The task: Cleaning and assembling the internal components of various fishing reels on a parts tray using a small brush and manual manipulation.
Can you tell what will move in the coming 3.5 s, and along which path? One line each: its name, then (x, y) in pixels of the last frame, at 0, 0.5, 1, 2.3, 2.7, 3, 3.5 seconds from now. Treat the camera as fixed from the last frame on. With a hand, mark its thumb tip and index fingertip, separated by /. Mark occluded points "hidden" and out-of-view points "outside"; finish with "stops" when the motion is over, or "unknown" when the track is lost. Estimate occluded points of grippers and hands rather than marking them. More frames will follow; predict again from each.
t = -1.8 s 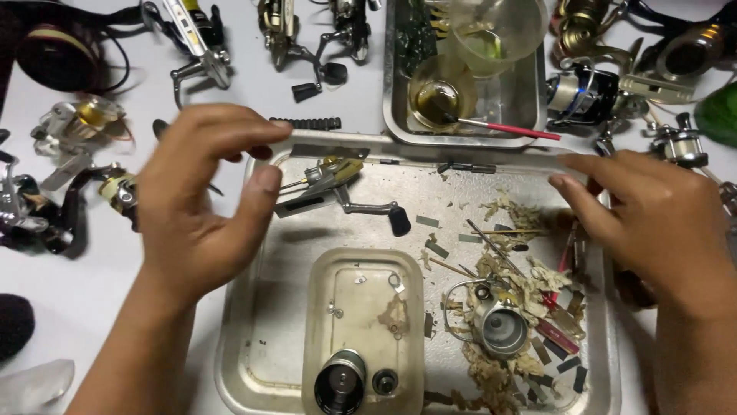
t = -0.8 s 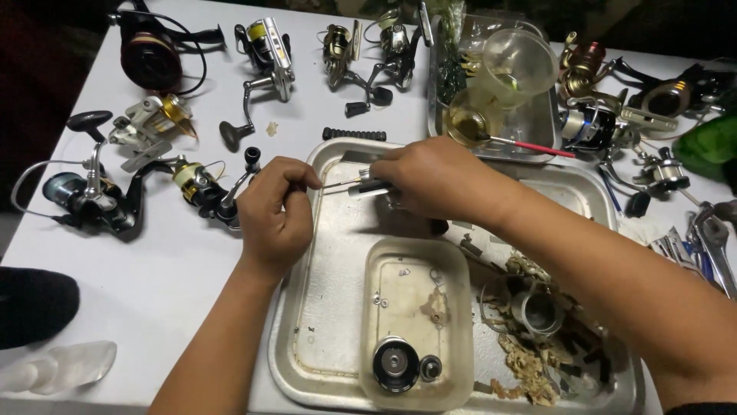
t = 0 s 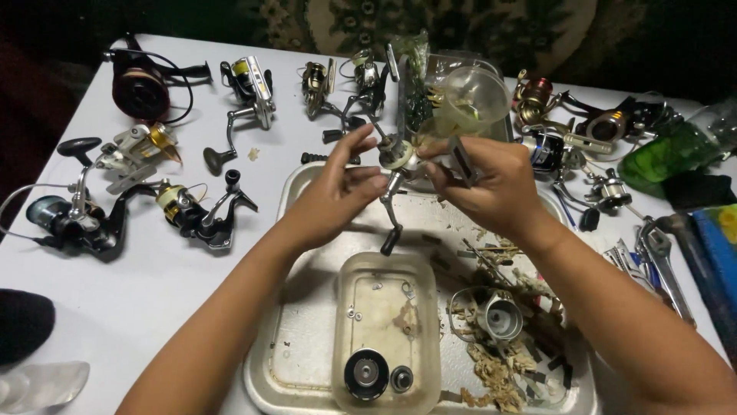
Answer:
silver reel body with crank handle: (403, 157) (404, 144) (378, 154) (369, 162) (379, 171) (382, 174) (384, 177)
left hand: (386, 182)/(370, 130) (420, 150)/(417, 130) (396, 157)/(390, 146) (390, 166)/(383, 158) (400, 181)/(395, 168) (402, 183)/(401, 166) (405, 188)/(404, 168)
right hand: (426, 169)/(425, 160) (460, 205)/(458, 150) (544, 215)/(539, 210) (528, 240)/(525, 233) (524, 238)/(521, 228) (511, 247)/(509, 238) (470, 229)/(469, 209)

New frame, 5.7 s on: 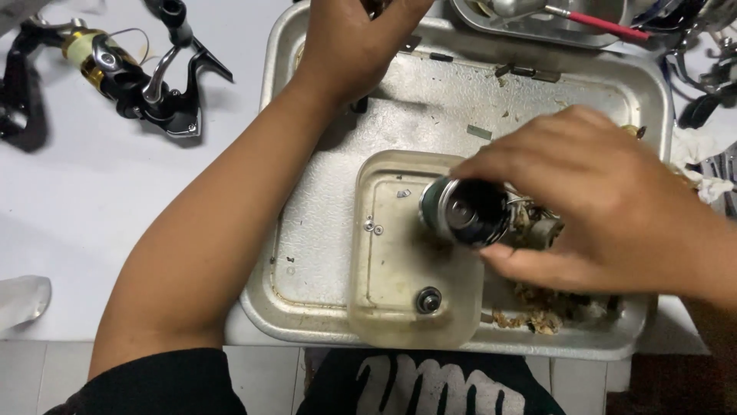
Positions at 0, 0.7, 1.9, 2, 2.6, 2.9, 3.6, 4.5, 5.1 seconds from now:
silver reel body with crank handle: (378, 6) outside outside outside outside outside outside outside outside
black and silver reel spool: (466, 211) (392, 302) (395, 293) stops
silver reel rotor with bail wire: (537, 231) (537, 231) (575, 236) (587, 233) outside outside (641, 262) (677, 211) (646, 277)
left hand: outside/(384, 12) outside outside outside outside outside outside outside outside
right hand: (481, 256)/(463, 182) (431, 327)/(389, 267) (570, 289)/(589, 196) (584, 291)/(607, 190) (700, 236)/outside (708, 247)/outside (621, 313)/(679, 226) (683, 267)/(719, 171) (628, 324)/(658, 224)

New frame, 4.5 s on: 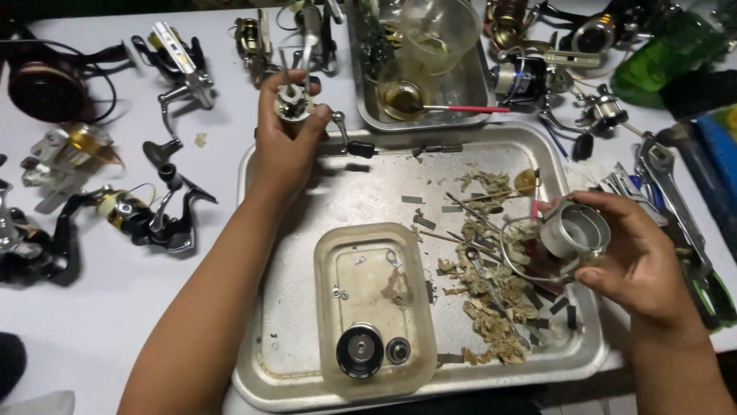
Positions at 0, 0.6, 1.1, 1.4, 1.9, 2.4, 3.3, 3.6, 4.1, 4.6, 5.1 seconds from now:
silver reel body with crank handle: (294, 106) (329, 84) (321, 115) (325, 124) (324, 120) (323, 115) (314, 112) (309, 113) (304, 106) (312, 111) (309, 110)
silver reel rotor with bail wire: (572, 233) (571, 290) (530, 316) (493, 292) hidden hidden hidden (541, 307) (537, 307) (531, 306) (529, 305)
left hand: (327, 109)/(303, 78) (367, 93)/(346, 66) (356, 117)/(327, 92) (357, 118)/(341, 119) (355, 116)/(324, 133) (354, 113)/(326, 125) (347, 113)/(325, 96) stops
right hand: (581, 277)/(580, 198) (563, 338)/(554, 247) (535, 365)/(512, 280) (479, 311)/(470, 285) (396, 304)/(408, 306) (402, 274)/(406, 283) (400, 296)/(404, 313) (498, 270)/(490, 276) (541, 319)/(534, 309) (528, 310)/(529, 302) (542, 314)/(533, 305)

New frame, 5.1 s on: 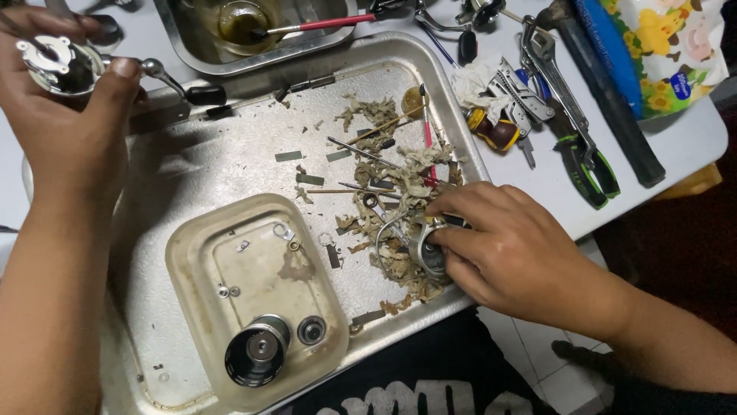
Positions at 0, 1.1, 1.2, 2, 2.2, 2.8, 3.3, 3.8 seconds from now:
silver reel body with crank handle: (63, 67) (67, 65) (64, 64) (67, 62) (66, 64) (79, 66) (89, 68) (89, 66)
left hand: (126, 56)/(72, 38) (128, 55)/(76, 35) (127, 53)/(70, 32) (128, 57)/(76, 34) (126, 58)/(72, 34) (132, 61)/(94, 36) (138, 63)/(105, 38) (129, 56)/(102, 33)
right hand: (446, 252)/(437, 244) (449, 260)/(435, 251) (447, 259)/(435, 249) (453, 281)/(442, 244) (441, 259)/(434, 241) (459, 241)/(446, 228) (236, 52)/(212, 27) (73, 6)/outside

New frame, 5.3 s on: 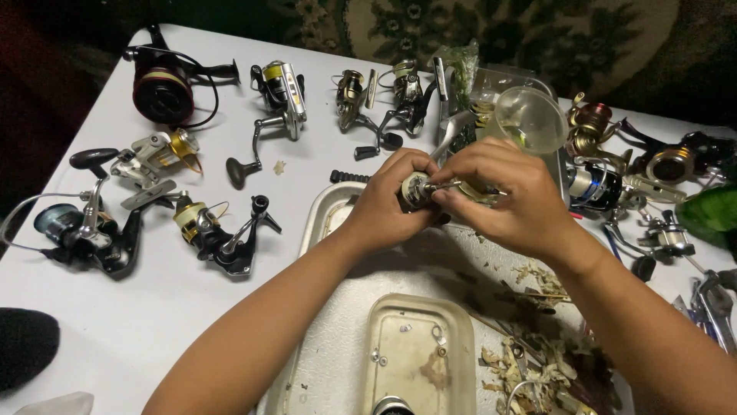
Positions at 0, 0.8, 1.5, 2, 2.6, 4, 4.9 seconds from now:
silver reel body with crank handle: (418, 190) (404, 175) (403, 175) (398, 180) stops
small red-handled brush: (600, 331) (600, 331) (600, 331) (600, 331) (600, 331) (609, 318) (733, 331)
thin wooden stick: (541, 296) (541, 296) (541, 296) (541, 296) (537, 295) (542, 315) (542, 315)
left hand: (445, 209)/(437, 179) (433, 187)/(420, 164) (430, 182)/(419, 161) (422, 188)/(405, 162) stops
right hand: (436, 199)/(434, 183) (454, 263)/(448, 257) (544, 259)/(528, 241) (610, 325)/(612, 312) (582, 299)/(589, 291) (603, 332)/(603, 328) (701, 331)/(687, 318)

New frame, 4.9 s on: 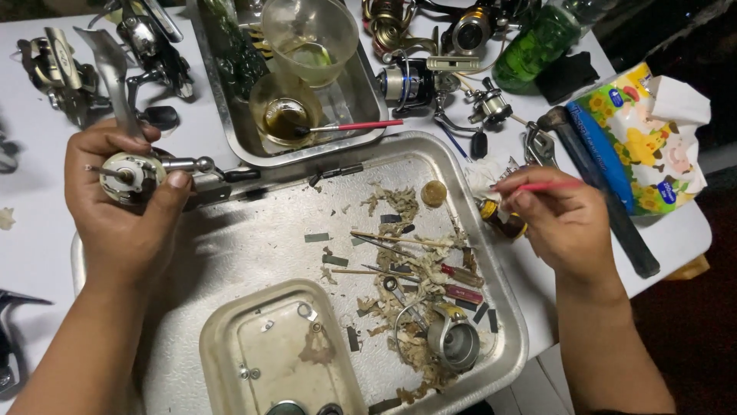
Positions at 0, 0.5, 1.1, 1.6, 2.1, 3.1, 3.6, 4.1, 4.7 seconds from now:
silver reel body with crank handle: (132, 179) (129, 178) (129, 179) (129, 180) (136, 182) (143, 185) (154, 187) (213, 202) (216, 202)
small red-handled brush: (536, 187) (480, 184) (477, 173) (474, 151) (471, 146) (469, 146) (500, 137) (394, 167) (324, 194)
small round cap of amber grease: (433, 194) (433, 194) (432, 176) (433, 176) (432, 176) (432, 176) (432, 176) (432, 176) hidden
left hand: (175, 170)/(137, 152) (173, 169)/(131, 150) (173, 168)/(132, 151) (173, 170)/(133, 153) (177, 175)/(138, 158) (178, 195)/(155, 154) (193, 191)/(163, 158) (246, 220)/(234, 179) (246, 224)/(240, 181)
right hand: (518, 195)/(507, 187) (466, 190)/(458, 188) (462, 177)/(456, 176) (464, 155)/(459, 155) (457, 155)/(454, 154) (456, 153)/(453, 153) (488, 142)/(489, 141) (398, 172)/(391, 157) (333, 188)/(331, 174)

